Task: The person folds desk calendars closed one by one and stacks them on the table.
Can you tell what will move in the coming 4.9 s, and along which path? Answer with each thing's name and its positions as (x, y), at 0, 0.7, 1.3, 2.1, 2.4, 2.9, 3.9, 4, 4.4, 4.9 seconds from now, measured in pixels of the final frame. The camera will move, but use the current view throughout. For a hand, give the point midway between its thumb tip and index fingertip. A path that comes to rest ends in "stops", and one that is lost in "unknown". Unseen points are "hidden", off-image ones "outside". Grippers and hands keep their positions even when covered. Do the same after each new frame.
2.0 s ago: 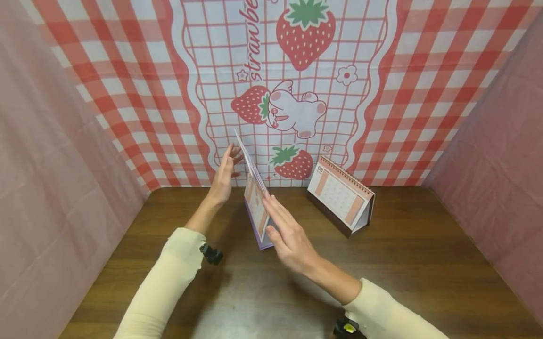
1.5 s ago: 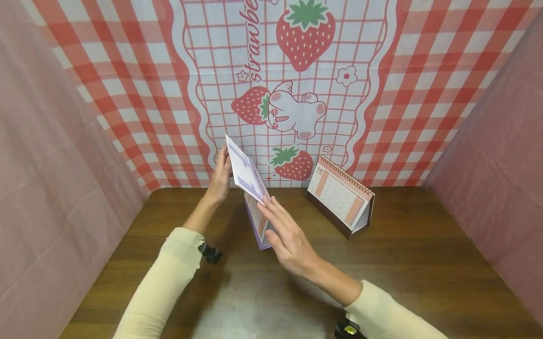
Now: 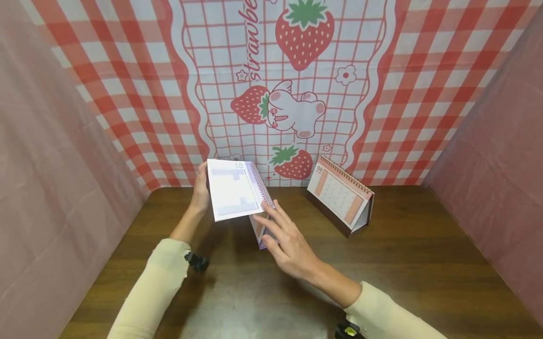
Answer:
left hand: (214, 163) (225, 176) (236, 182) (245, 183) (246, 183) (247, 177) (258, 170) (258, 171) (262, 173) (262, 175)
right hand: (265, 226) (265, 228) (265, 229) (265, 230) (266, 229) (270, 222) (288, 223) stops

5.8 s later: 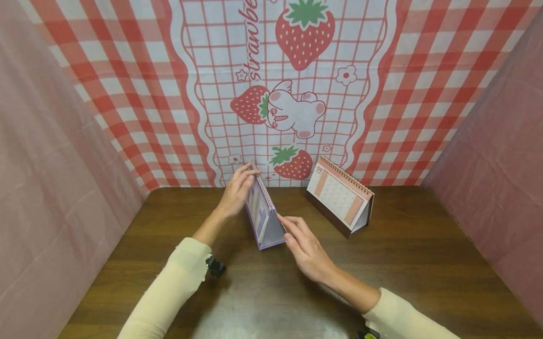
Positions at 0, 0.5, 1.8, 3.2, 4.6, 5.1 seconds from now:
right hand: (286, 224) (287, 223) (287, 226) (291, 220) (293, 208) (288, 206)

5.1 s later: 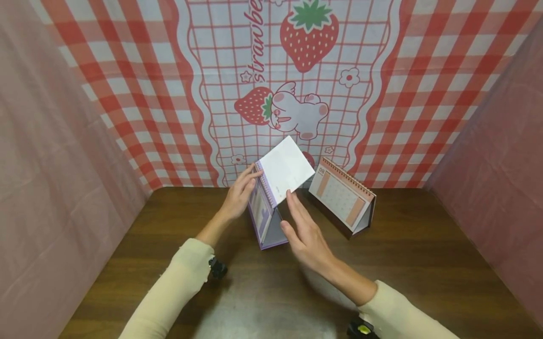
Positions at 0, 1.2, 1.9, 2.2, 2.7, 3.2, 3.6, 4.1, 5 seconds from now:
purple spiral desk calendar: (268, 203) (264, 202) (259, 205) stops
right hand: (290, 206) (279, 209) (269, 219) (268, 222) (269, 223) (269, 225) (269, 227) (269, 229) unknown

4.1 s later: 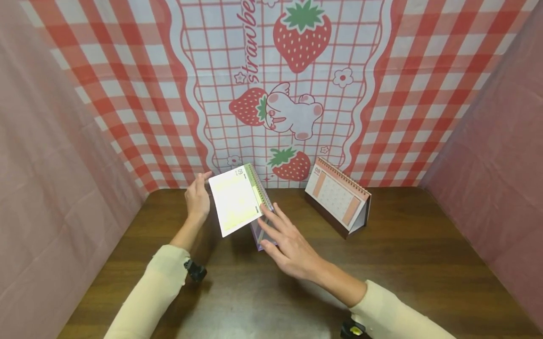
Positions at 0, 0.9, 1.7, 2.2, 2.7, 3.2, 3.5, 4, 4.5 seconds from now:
left hand: (213, 172) (232, 183) (239, 186) (240, 187) (240, 181) (244, 176) (247, 174) (252, 170) (258, 173)

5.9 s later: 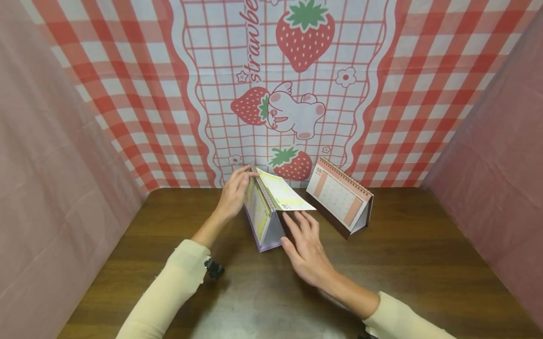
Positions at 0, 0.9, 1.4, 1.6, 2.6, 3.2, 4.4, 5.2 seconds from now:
purple spiral desk calendar: (266, 209) (267, 206) (267, 205) (267, 205) (260, 204) (258, 205) (255, 205) (253, 206)
left hand: (259, 175) (263, 180) (264, 180) (264, 181) (253, 168) (233, 151) (215, 161) (229, 189)
right hand: (289, 225) (284, 219) (283, 217) (282, 217) (276, 214) (271, 220) (268, 226) (267, 231)

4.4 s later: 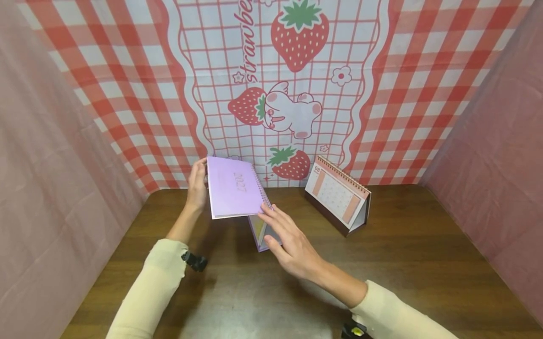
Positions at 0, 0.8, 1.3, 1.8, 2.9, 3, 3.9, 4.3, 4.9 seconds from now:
left hand: (213, 162) (228, 190) (238, 198) (244, 191) (252, 178) (251, 179) (243, 186) stops
right hand: (267, 225) (265, 229) (266, 230) (268, 229) (272, 229) (273, 229) (292, 217) (294, 215) (291, 219)

